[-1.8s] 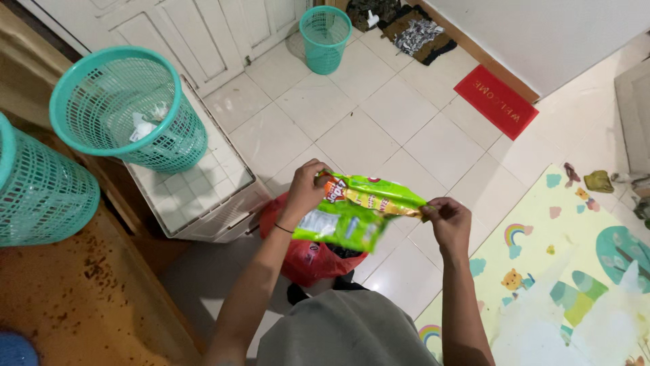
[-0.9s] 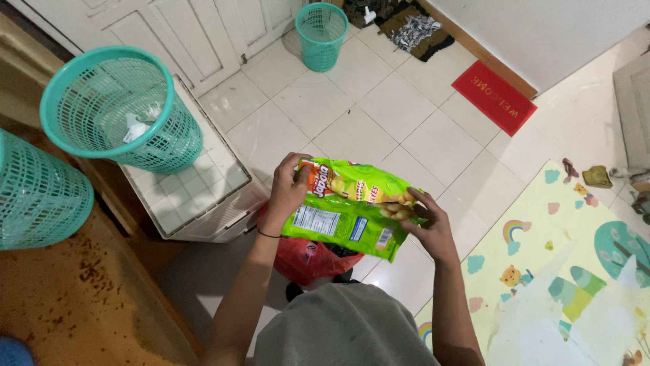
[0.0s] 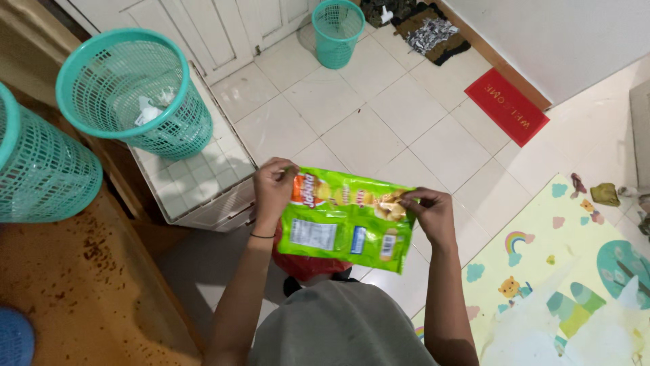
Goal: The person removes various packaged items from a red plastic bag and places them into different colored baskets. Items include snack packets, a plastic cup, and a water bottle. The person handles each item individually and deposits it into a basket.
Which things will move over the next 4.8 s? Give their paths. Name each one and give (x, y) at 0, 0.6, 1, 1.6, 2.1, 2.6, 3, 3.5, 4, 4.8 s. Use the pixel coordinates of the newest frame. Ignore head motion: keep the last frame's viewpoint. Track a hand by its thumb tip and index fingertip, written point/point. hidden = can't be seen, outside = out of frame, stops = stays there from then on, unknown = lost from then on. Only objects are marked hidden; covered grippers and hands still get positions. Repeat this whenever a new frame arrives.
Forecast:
green Japota snack packet: (347, 219) (367, 223) (365, 219) (362, 216) (364, 216) (365, 216) (362, 226) (364, 216) (356, 213) (359, 230)
left hand: (297, 166)/(297, 166) (348, 194)/(350, 165) (362, 189)/(357, 185) (337, 176)/(345, 175) (328, 162)/(345, 158) (346, 173)/(346, 170) (341, 175)/(346, 168) (338, 188)/(350, 185) (344, 189)/(357, 186) (360, 190)/(366, 173)
right hand: (403, 201)/(403, 197) (401, 197)/(399, 194) (393, 197)/(388, 174) (403, 192)/(402, 179) (404, 186)/(405, 168) (400, 185)/(400, 168) (402, 192)/(397, 189) (412, 199)/(394, 201) (358, 194)/(356, 180) (366, 194)/(363, 190)

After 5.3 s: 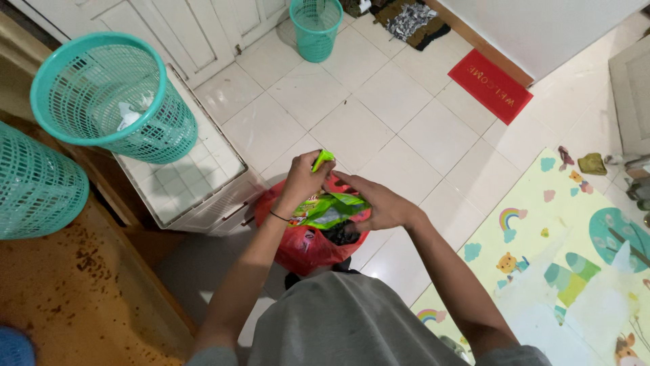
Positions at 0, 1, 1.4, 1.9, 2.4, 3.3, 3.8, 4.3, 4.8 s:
left hand: (334, 163)/(331, 167) (291, 194)/(287, 160) (289, 187)/(291, 172) (284, 179)/(293, 176) (285, 182)/(286, 170) (291, 181)/(290, 169) (289, 180)/(295, 168) (292, 163)/(299, 165) (297, 167)/(295, 145)
right hand: (350, 221)/(337, 172) (370, 163)/(366, 163) (382, 166)/(377, 164) (389, 175)/(378, 179) (383, 188)/(375, 180) (383, 178)/(379, 175) (395, 182)/(378, 175) (398, 189)/(384, 180) (390, 191)/(390, 192)

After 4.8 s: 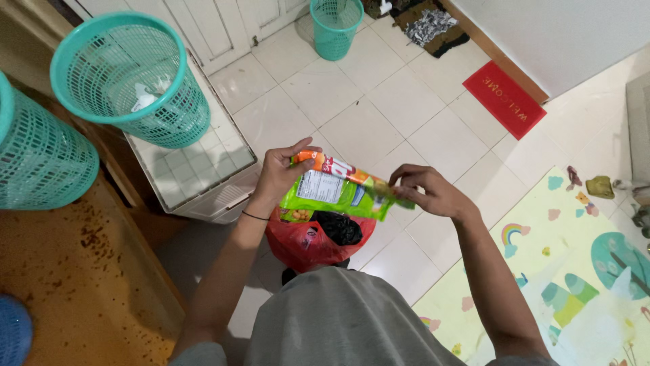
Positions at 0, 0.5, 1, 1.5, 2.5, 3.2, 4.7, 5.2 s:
green Japota snack packet: (345, 189) (351, 194) (348, 199) (346, 195) (342, 201) (342, 203) (340, 201) (350, 179)
left hand: (313, 162)/(313, 140) (318, 174)/(297, 122) (319, 194)/(338, 179) (305, 193)/(330, 178) (306, 203)/(300, 188) (304, 202)/(320, 191) (324, 218)/(320, 209) (343, 172)/(354, 153)
right hand: (405, 195)/(404, 195) (385, 198)/(380, 190) (405, 200)/(365, 169) (398, 201)/(368, 173) (382, 198)/(367, 179) (392, 201)/(371, 195) (378, 195)/(377, 178) (360, 199)/(357, 184)

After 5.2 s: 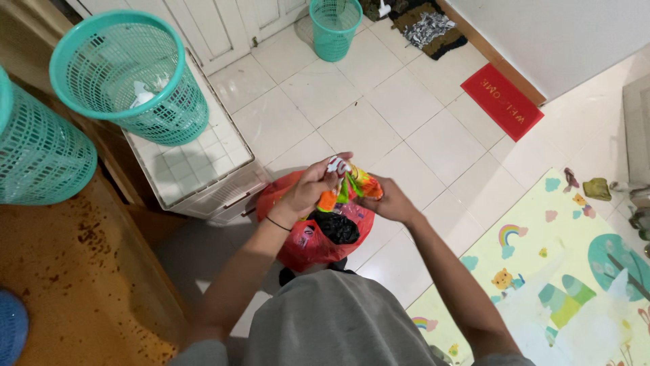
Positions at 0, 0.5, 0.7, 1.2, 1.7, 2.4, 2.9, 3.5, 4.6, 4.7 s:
green Japota snack packet: (348, 183) (353, 194) (352, 195) (369, 188) (352, 192) (284, 229) (210, 267) (133, 312) outside outside
left hand: (341, 176)/(352, 157) (355, 178)/(354, 164) (356, 175)/(356, 171) (356, 209)/(366, 204) (345, 204)/(342, 182) (285, 231)/(279, 229) (208, 270)/(206, 271) (128, 318)/(127, 314) outside outside
right hand: (358, 203)/(355, 188) (354, 220)/(343, 196) (361, 200)/(350, 181) (378, 181)/(375, 166) (357, 189)/(354, 177) (288, 229)/(281, 221) (218, 275)/(205, 260) (148, 318)/(132, 308) outside outside

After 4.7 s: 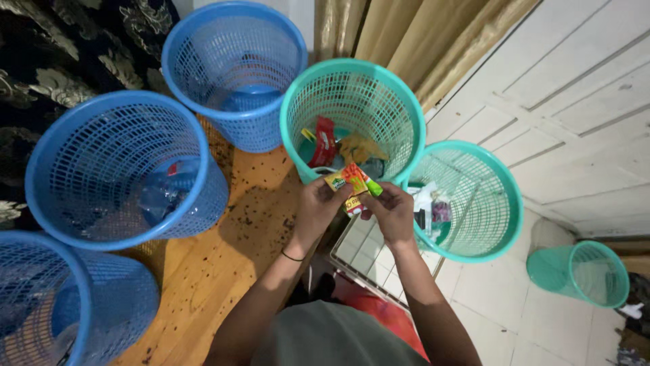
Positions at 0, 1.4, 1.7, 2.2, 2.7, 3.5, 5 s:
green Japota snack packet: (353, 185) hidden hidden (344, 132) stops
left hand: (349, 187)/(350, 175) (344, 184)/(338, 156) (348, 184)/(342, 158) (345, 178)/(339, 163) (316, 183)/(310, 164) (343, 250)/(338, 214) outside
right hand: (365, 196)/(365, 188) (341, 124)/(342, 125) (338, 126)/(338, 124) (358, 115)/(349, 105) (404, 171)/(403, 145) (405, 257)/(414, 219) outside

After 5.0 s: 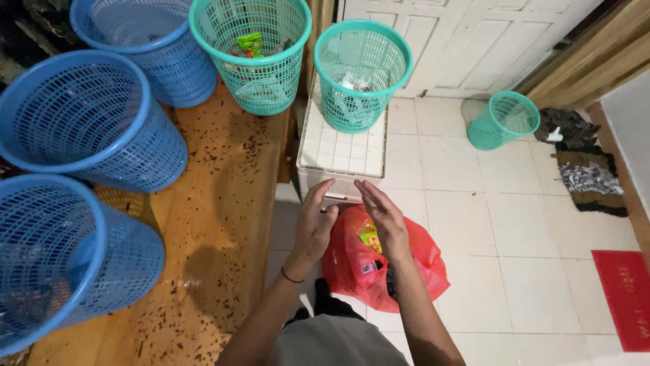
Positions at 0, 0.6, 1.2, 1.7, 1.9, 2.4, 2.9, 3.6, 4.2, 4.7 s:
plastic cup with purple lid: hidden hidden (408, 253) (408, 253) (408, 253) (408, 253) (408, 253) (408, 253) (416, 251) (432, 266)
left hand: (335, 207)/(332, 181) (356, 259)/(360, 233) (431, 285)/(438, 263) (469, 282)/(474, 267) (458, 278)/(461, 268) (425, 299)/(419, 277) (423, 279)/(418, 264) (414, 273)/(411, 266) (415, 273)/(414, 273) (427, 283)/(427, 256)
right hand: (374, 214)/(364, 182) (395, 271)/(386, 238) (505, 314)/(487, 278) (532, 311)/(511, 283) (520, 305)/(501, 283) (467, 296)/(453, 286) (436, 276)/(429, 272) (417, 265)/(415, 262) (417, 262)/(416, 261) (431, 289)/(433, 282)

